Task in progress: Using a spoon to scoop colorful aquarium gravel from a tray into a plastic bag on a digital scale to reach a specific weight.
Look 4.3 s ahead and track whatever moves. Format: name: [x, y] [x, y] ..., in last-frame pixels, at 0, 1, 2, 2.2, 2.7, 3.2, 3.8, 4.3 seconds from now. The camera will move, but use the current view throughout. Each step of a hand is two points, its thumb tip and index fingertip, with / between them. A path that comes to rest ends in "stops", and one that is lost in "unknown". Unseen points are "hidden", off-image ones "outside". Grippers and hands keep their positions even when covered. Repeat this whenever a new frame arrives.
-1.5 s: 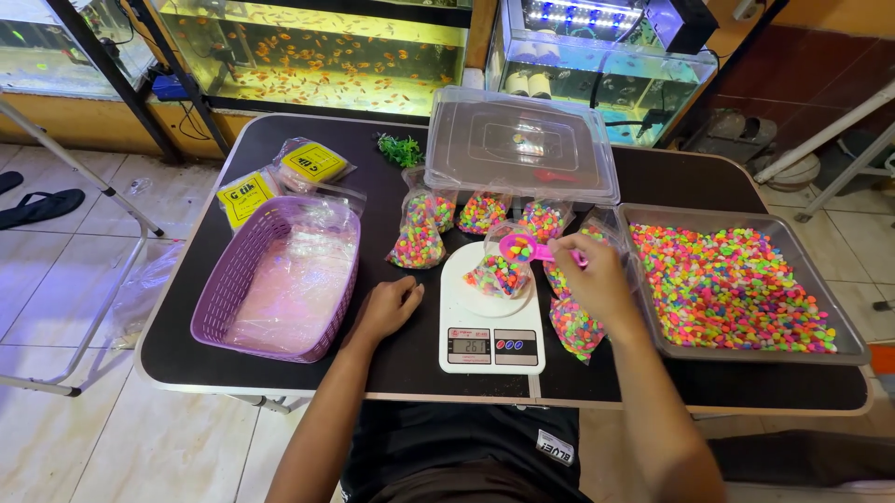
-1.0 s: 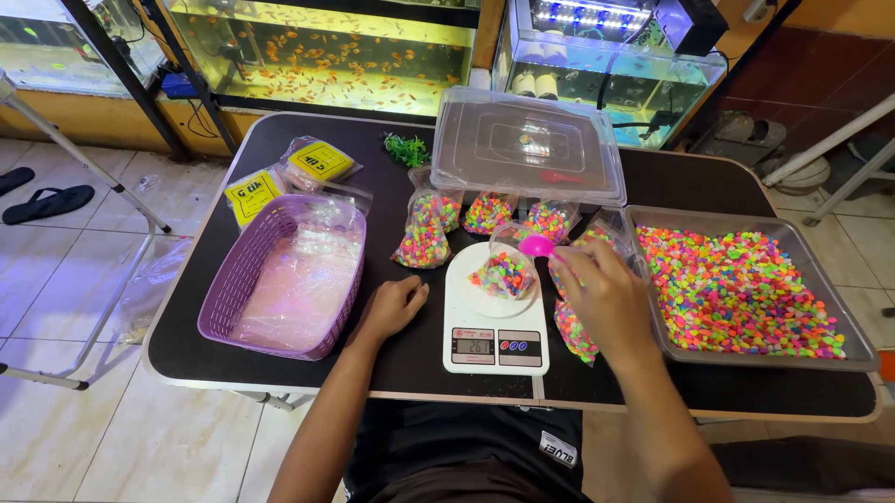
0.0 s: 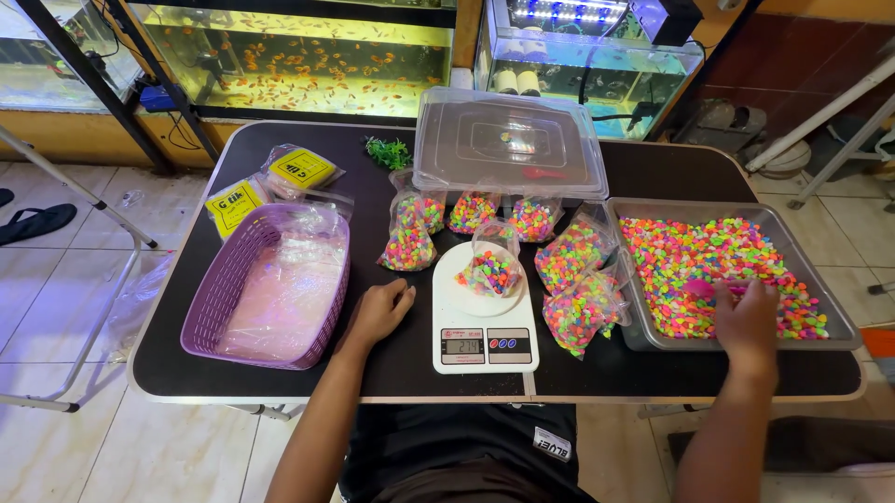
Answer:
pink plastic spoon: [716, 289] [703, 276] [702, 268] [701, 267] [699, 270] stops
right hand: [720, 280]/[728, 290] [706, 261]/[710, 284] [701, 260]/[704, 279] [695, 264]/[699, 263] [704, 265]/[704, 268] [685, 269]/[691, 262] [693, 263]/[692, 266] [700, 264]/[689, 278]

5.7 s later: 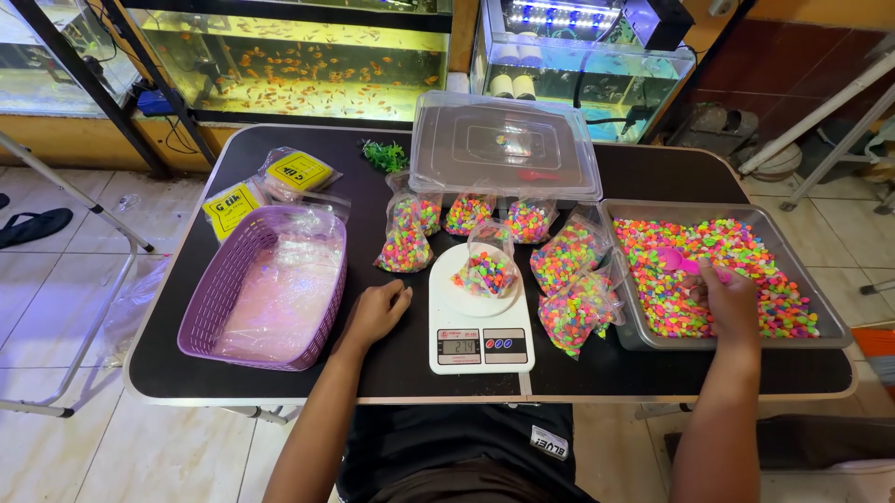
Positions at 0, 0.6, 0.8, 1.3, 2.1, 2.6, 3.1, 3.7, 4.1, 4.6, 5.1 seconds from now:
pink plastic spoon: [691, 265] [697, 255] [642, 245] [524, 241] [540, 246] [703, 276] [721, 298] [699, 278] [708, 271] [720, 261] [613, 230]
right hand: [702, 261]/[688, 277] [713, 253]/[706, 268] [662, 244]/[666, 259] [533, 230]/[533, 246] [541, 244]/[551, 250] [707, 266]/[713, 294] [724, 293]/[732, 310] [701, 271]/[692, 294] [713, 267]/[705, 279] [738, 263]/[725, 273] [633, 226]/[629, 238]

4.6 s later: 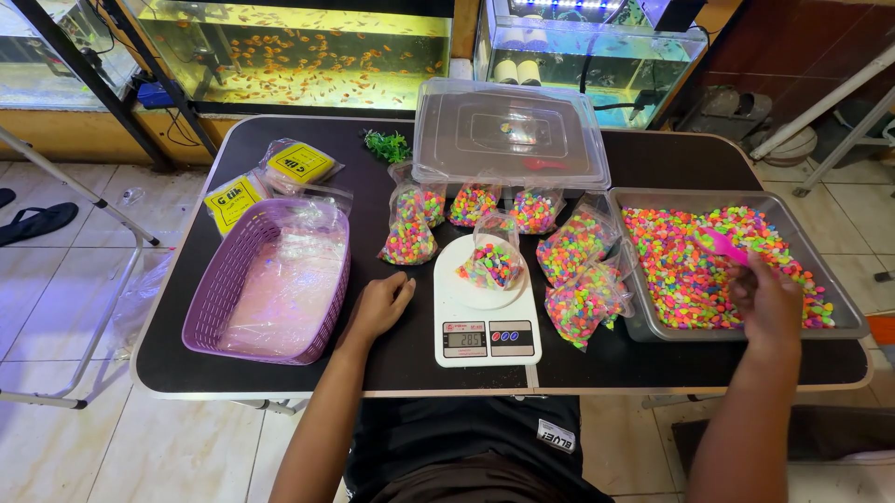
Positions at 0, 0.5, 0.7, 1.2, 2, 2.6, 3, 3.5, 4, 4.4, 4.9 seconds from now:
pink plastic spoon: [730, 251] [620, 221] [557, 226] [526, 223] [593, 211] [701, 229] [695, 229] [691, 231] [689, 242] stops
right hand: [750, 254]/[736, 264] [640, 217]/[636, 230] [578, 216]/[574, 229] [534, 220]/[539, 237] [594, 214]/[596, 216] [694, 226]/[704, 227] [686, 229]/[695, 227] [695, 225]/[699, 227] [695, 235]/[693, 236] [698, 238]/[699, 239] [704, 240]/[704, 238]

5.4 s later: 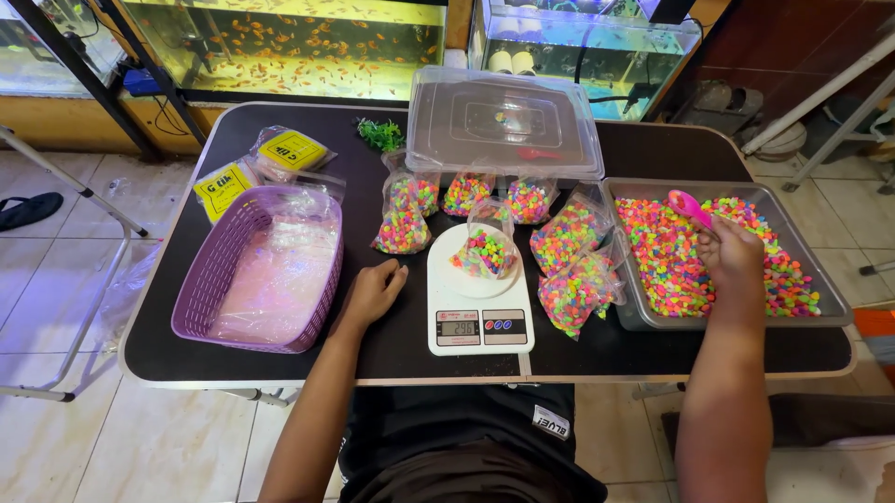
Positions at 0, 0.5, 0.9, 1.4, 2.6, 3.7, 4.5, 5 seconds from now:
pink plastic spoon: [696, 212] [686, 215] [671, 212] [557, 217] [671, 202] [661, 219] [659, 226] [652, 224]
right hand: [709, 222]/[707, 222] [698, 219]/[696, 215] [685, 212]/[679, 207] [570, 209]/[570, 204] [668, 201]/[681, 195] [660, 217]/[661, 213] [673, 220]/[674, 223] [656, 224]/[658, 218]

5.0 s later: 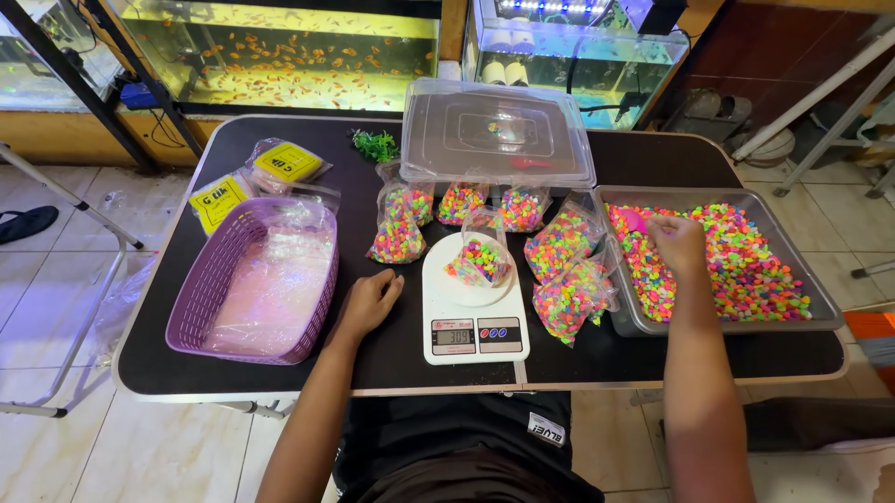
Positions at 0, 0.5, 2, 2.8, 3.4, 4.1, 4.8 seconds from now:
pink plastic spoon: [645, 225] [644, 225] [640, 199] [512, 228] [514, 240] [718, 288] [704, 257]
right hand: [649, 225]/[650, 219] [649, 229]/[647, 227] [655, 203]/[649, 201] [516, 224]/[514, 220] [509, 242]/[507, 227] [720, 272]/[734, 285] [703, 243]/[710, 263]

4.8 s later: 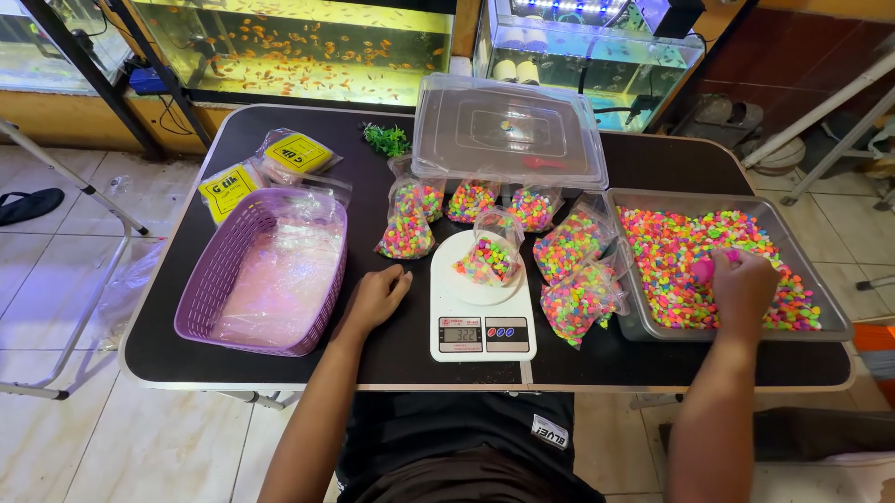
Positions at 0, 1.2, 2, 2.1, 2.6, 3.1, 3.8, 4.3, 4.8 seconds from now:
pink plastic spoon: [715, 264] [712, 272] [712, 264] [714, 262] [727, 251] [710, 253] [570, 221] [527, 221] [523, 228]
right hand: [714, 250]/[720, 270] [722, 262]/[719, 273] [729, 261]/[726, 262] [731, 260]/[729, 261] [745, 253]/[738, 256] [732, 253]/[730, 251] [589, 201]/[590, 200] [536, 208]/[534, 194] [523, 228]/[526, 223]

